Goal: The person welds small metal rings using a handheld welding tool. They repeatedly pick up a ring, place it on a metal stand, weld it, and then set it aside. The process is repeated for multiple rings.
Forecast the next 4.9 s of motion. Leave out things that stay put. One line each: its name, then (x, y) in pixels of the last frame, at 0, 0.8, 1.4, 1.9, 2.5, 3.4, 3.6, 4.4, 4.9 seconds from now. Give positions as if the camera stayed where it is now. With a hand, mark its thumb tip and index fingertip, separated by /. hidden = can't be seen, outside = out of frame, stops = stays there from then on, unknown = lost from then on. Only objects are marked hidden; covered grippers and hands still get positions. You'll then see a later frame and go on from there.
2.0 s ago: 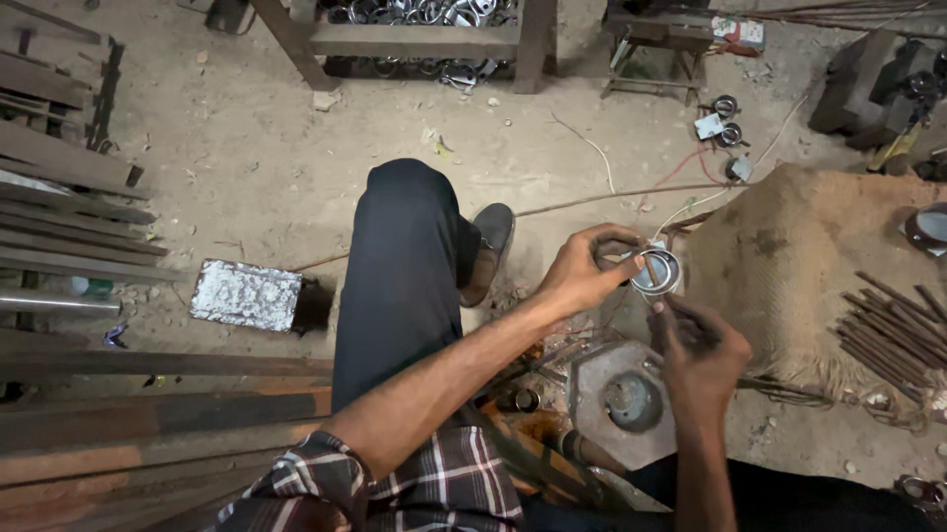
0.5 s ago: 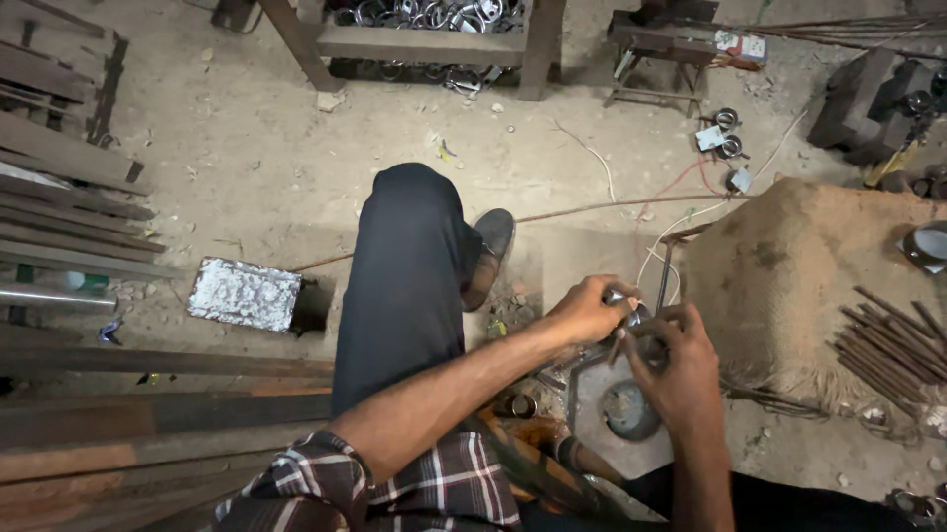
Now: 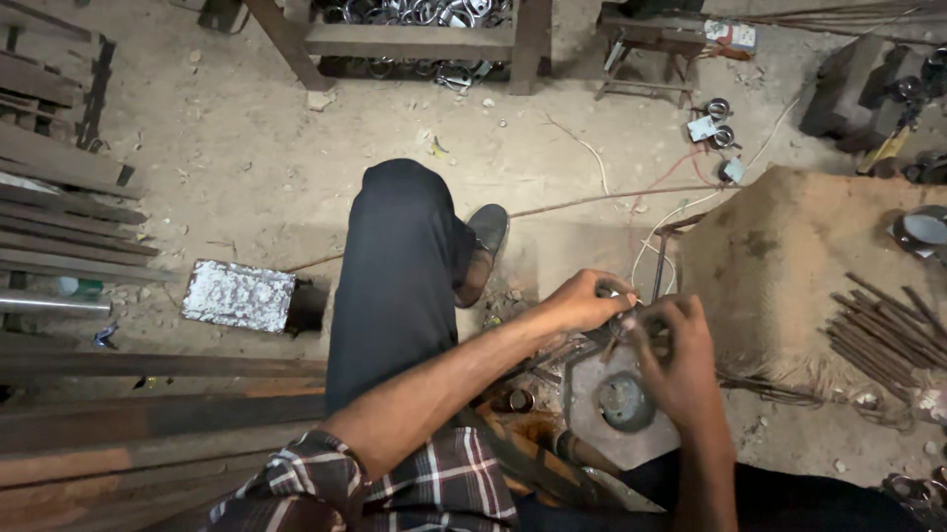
steel ring assembly with cross pin: (618, 303) (660, 270) (651, 273) (681, 282) (652, 343) (658, 369) (651, 376) (711, 344) (703, 328)
left hand: (636, 302)/(634, 299) (657, 276)/(661, 242) (642, 258)/(653, 245) (654, 269)/(653, 264) (647, 372)/(664, 316) (631, 373)/(673, 351) (628, 368)/(668, 356) (679, 334)/(690, 312) (677, 309)/(680, 305)
right hand: (629, 327)/(641, 319) (645, 308)/(644, 302) (657, 313)/(666, 300) (706, 314)/(707, 316) (677, 338)/(692, 339) (675, 369)/(688, 369) (661, 374)/(678, 369) (741, 375)/(734, 365) (717, 363)/(721, 355)

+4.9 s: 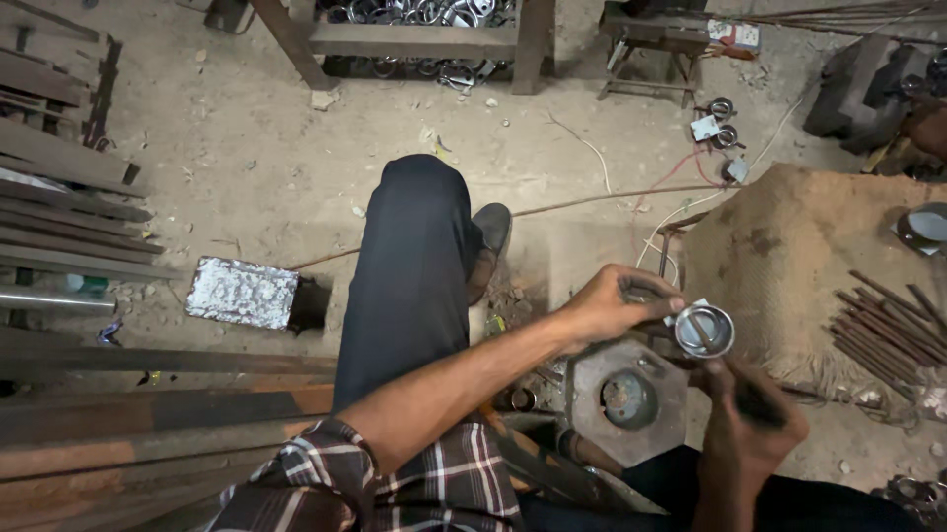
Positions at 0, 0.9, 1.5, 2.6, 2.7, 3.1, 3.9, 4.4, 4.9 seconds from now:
steel ring assembly with cross pin: (703, 330) (656, 314) (660, 312) (673, 302) (675, 303) (682, 306) (592, 288) (610, 293) (610, 297)
left hand: (677, 310)/(680, 306) (663, 303)/(665, 289) (650, 309)/(657, 268) (656, 318)/(679, 288) (655, 321)/(679, 291) (656, 325)/(681, 302) (663, 307)/(673, 277) (616, 270)/(614, 266) (624, 281)/(620, 279)
right hand: (718, 364)/(721, 357) (675, 354)/(678, 348) (654, 347)/(653, 342) (659, 340)/(657, 332) (660, 341)/(660, 331) (666, 340)/(665, 334) (635, 339)/(636, 335) (639, 336)/(646, 335) (640, 334)/(645, 331)

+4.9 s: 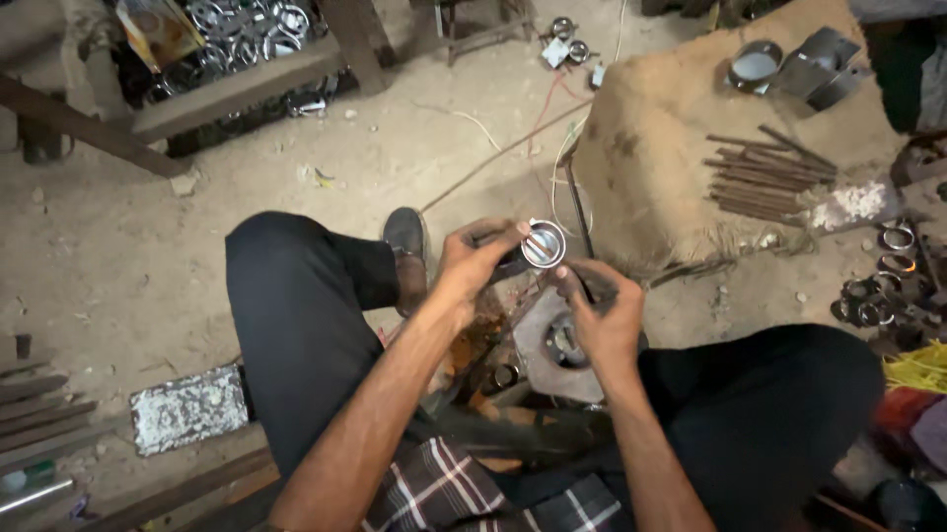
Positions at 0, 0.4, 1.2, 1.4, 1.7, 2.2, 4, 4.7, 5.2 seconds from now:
steel ring assembly with cross pin: (542, 244) (505, 191) (514, 71) stops
left hand: (522, 231)/(522, 230) (496, 186)/(490, 182) (537, 265)/(535, 253) (514, 307)/(503, 277) (511, 317)/(507, 286) (514, 333)/(509, 292) (574, 279)/(584, 276) (491, 215)/(508, 238) (519, 225)/(529, 234)
right hand: (559, 273)/(564, 268) (564, 264)/(595, 234) (549, 286)/(556, 257) (544, 290)/(547, 266) (626, 317)/(638, 292) outside unknown

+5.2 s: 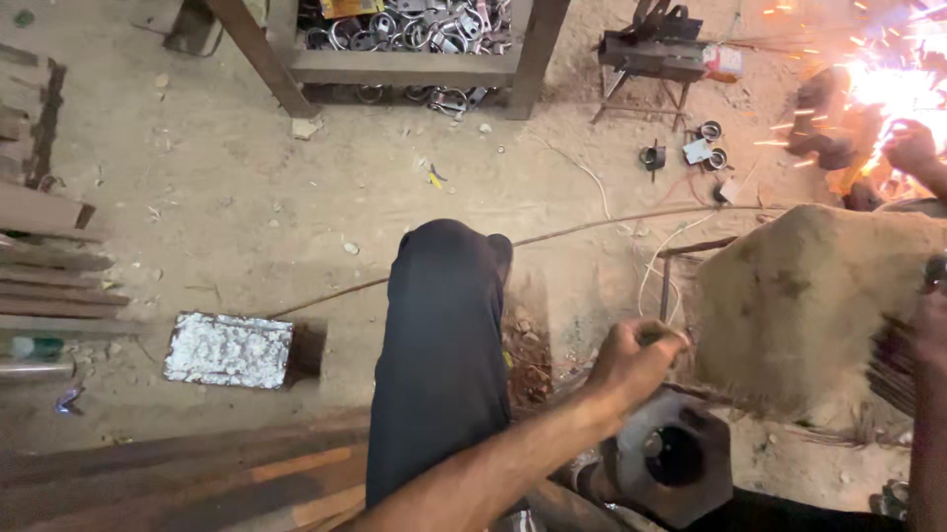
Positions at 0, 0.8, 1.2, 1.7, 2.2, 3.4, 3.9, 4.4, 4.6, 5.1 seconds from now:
steel ring on square plate: hidden outside outside outside outside (678, 410) (677, 414) (680, 421) (678, 416) (661, 323)
small thin steel ring: hidden (629, 329) (628, 323) (625, 321) (634, 323) hidden hidden hidden hidden (602, 305)
left hand: (682, 339)/(685, 350) (655, 332)/(647, 333) (654, 329)/(642, 329) (649, 326)/(638, 320) (668, 324)/(660, 322) (649, 384)/(631, 367) (654, 400)/(634, 372) (661, 401)/(643, 379) (660, 383)/(641, 375) (637, 312)/(613, 299)
right hand: (892, 277)/(916, 265) (904, 304)/(920, 293) (906, 328)/(935, 314) (913, 331)/(935, 315) (920, 303)/outside (844, 390)/(887, 372) (872, 407)/(882, 386) (884, 410)/(893, 389) (928, 403)/outside (712, 358)/(722, 331)

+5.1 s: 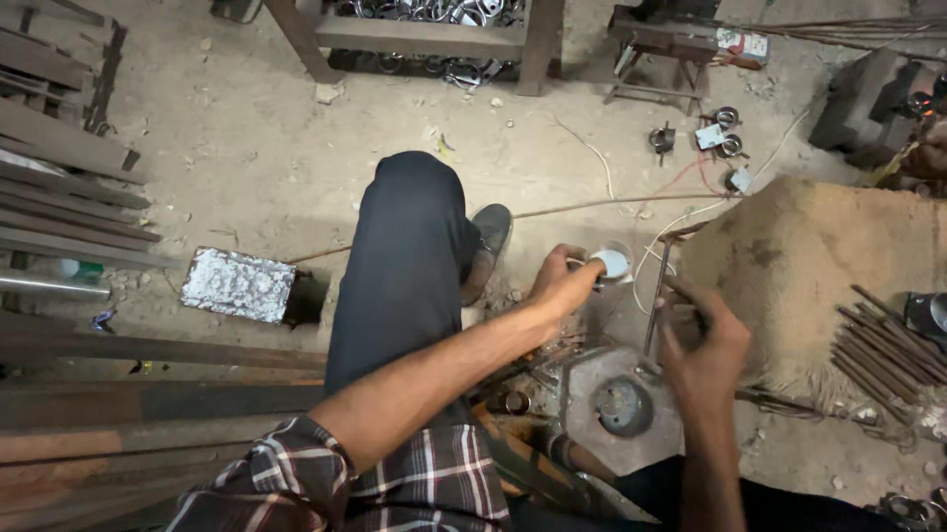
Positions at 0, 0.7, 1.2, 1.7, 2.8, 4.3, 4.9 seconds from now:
steel ring on square plate: (611, 265) (603, 258) (609, 267) (605, 268) (606, 271) (621, 266) (629, 279)
short rusty metal rod: (673, 284) (648, 291) (637, 296) (626, 293) (634, 291) (642, 299) (648, 301)
left hand: (605, 267)/(588, 258) (605, 251)/(582, 246) (616, 262)/(601, 253) (622, 267)/(606, 257) (622, 264)/(594, 252) (612, 267)/(628, 258) (623, 268)/(639, 267)
right hand: (664, 306)/(675, 281) (639, 315)/(642, 281) (640, 316)/(634, 282) (635, 320)/(626, 291) (630, 316)/(631, 279) (653, 309)/(647, 271) (654, 308)/(659, 288)

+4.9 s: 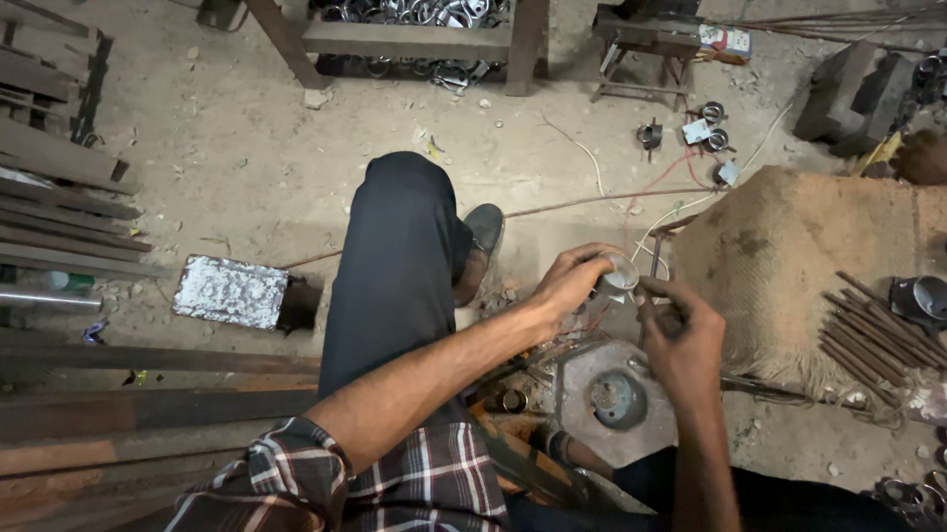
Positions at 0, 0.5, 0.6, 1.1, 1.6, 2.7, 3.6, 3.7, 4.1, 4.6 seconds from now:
left hand: (611, 264)/(626, 262) (617, 261)/(626, 269) (616, 257)/(625, 264) (609, 246)/(616, 254) (615, 254)/(619, 255) (618, 247)/(620, 242) (621, 248)/(621, 246) stops
right hand: (642, 302)/(646, 283) (637, 305)/(641, 286) (633, 306)/(638, 287) (630, 304)/(627, 290) (632, 301)/(630, 285) (636, 294)/(638, 276) (635, 296)/(639, 277) (634, 296)/(643, 278) (638, 304)/(644, 288) (637, 307)/(635, 301)

